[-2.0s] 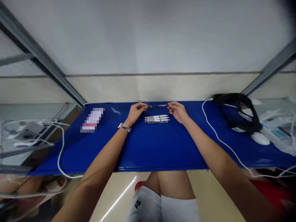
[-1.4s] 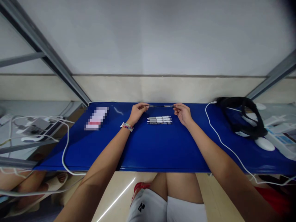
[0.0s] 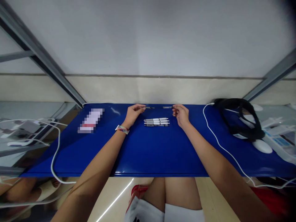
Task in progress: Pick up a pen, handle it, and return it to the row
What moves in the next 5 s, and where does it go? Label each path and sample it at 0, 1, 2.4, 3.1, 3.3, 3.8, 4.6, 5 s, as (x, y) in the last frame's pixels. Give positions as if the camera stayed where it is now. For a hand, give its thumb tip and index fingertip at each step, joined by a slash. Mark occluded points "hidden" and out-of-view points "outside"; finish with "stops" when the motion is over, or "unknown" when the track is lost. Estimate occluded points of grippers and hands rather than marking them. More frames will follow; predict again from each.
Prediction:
left hand: (146, 109)/(146, 106) (150, 110)/(150, 109) (150, 114)/(150, 112) (152, 112)/(150, 109) (151, 111)/(149, 107) (152, 110)/(151, 106) stops
right hand: (174, 107)/(175, 107) (168, 110)/(167, 109) (167, 111)/(166, 110) (172, 106)/(168, 105) (172, 105)/(167, 104) (171, 106)/(168, 105) (175, 106)/(170, 105) (173, 107)/(171, 106)

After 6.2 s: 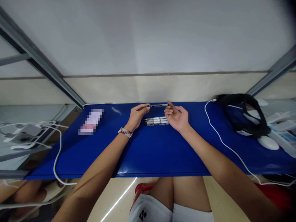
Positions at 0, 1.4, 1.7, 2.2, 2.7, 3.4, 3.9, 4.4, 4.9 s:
dark translucent pen: (159, 105) (159, 106) (159, 106) (159, 107) (158, 107) (157, 105) (158, 112) (157, 115) (157, 116)
left hand: (150, 109)/(149, 105) (152, 110)/(151, 106) (152, 110)/(151, 106) (151, 110)/(151, 106) (151, 110)/(150, 106) (149, 109)/(148, 104) (150, 113)/(151, 113) (149, 116)/(150, 117) (149, 116)/(150, 118)
right hand: (174, 107)/(170, 102) (175, 105)/(172, 102) (173, 105)/(172, 103) (172, 105)/(172, 103) (174, 106)/(173, 103) (171, 104)/(168, 101) (167, 112)/(164, 111) (166, 114)/(163, 115) (167, 115)/(164, 116)

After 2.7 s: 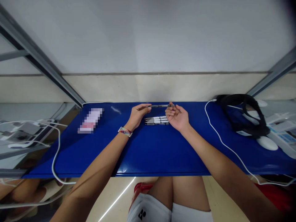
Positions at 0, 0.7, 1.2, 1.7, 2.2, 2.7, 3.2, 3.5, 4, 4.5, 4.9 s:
dark translucent pen: (160, 106) (159, 104) (159, 111) (158, 115) stops
dark translucent pen: (157, 124) (157, 124) (157, 124) (157, 124) (157, 124) (157, 124) (157, 124) (157, 124) (156, 125) (156, 127) (157, 115)
left hand: (152, 109)/(151, 105) (150, 108)/(149, 103) (151, 112)/(152, 112) (149, 115)/(151, 116) (149, 115)/(151, 117) (148, 110)/(152, 110) (149, 111)/(153, 111) (149, 111)/(153, 111) (147, 110)/(150, 111) (147, 110)/(151, 111) (154, 109)/(156, 113)
right hand: (175, 105)/(174, 103) (171, 104)/(169, 101) (168, 111)/(165, 111) (166, 113)/(164, 115) (167, 114)/(164, 116) (166, 111)/(163, 109) (165, 113)/(161, 112) (164, 113)/(160, 114) (160, 123)/(156, 126) (157, 129)/(158, 129) (160, 117)/(159, 117)

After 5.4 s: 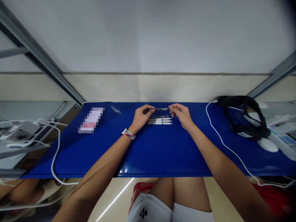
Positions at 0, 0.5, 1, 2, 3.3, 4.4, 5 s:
left hand: (155, 110)/(156, 109) (154, 110)/(155, 109) (154, 108)/(153, 110) (150, 105)/(151, 115) (148, 106)/(148, 104) (149, 106)/(149, 104) (150, 104)/(149, 115)
right hand: (170, 107)/(169, 108) (169, 109)/(169, 108) (169, 109)/(169, 108) (171, 108)/(171, 107) (179, 105)/(179, 104) (180, 106)/(179, 104) (170, 109)/(170, 108)

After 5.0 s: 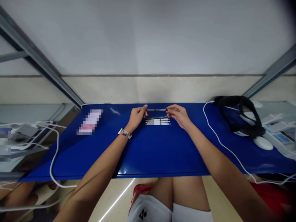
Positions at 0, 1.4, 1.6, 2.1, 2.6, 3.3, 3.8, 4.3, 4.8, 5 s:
left hand: (148, 105)/(147, 116) (149, 109)/(150, 106) (149, 109)/(150, 106) (150, 108)/(150, 106) (151, 108)/(151, 106) stops
right hand: (168, 110)/(168, 109) (168, 109)/(168, 108) (168, 109)/(168, 108) (172, 107)/(168, 105) (173, 105)/(168, 104) (173, 107)/(172, 103) stops

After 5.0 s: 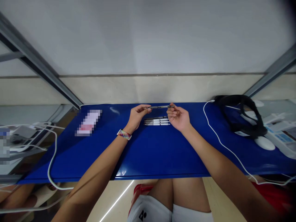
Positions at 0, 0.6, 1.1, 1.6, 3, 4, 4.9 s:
dark translucent pen: (160, 107) (159, 106) (159, 106) (159, 107) (159, 107) (159, 107) (157, 113)
left hand: (151, 110)/(151, 106) (151, 109)/(151, 106) (152, 110)/(151, 107) (151, 110)/(151, 107) (151, 109)/(150, 106) (151, 109)/(151, 107) (150, 113)/(151, 113)
right hand: (173, 107)/(173, 104) (173, 107)/(172, 103) (173, 106)/(173, 103) (173, 107)/(173, 103) (174, 108)/(173, 104) (173, 106)/(172, 104) (165, 114)/(162, 113)

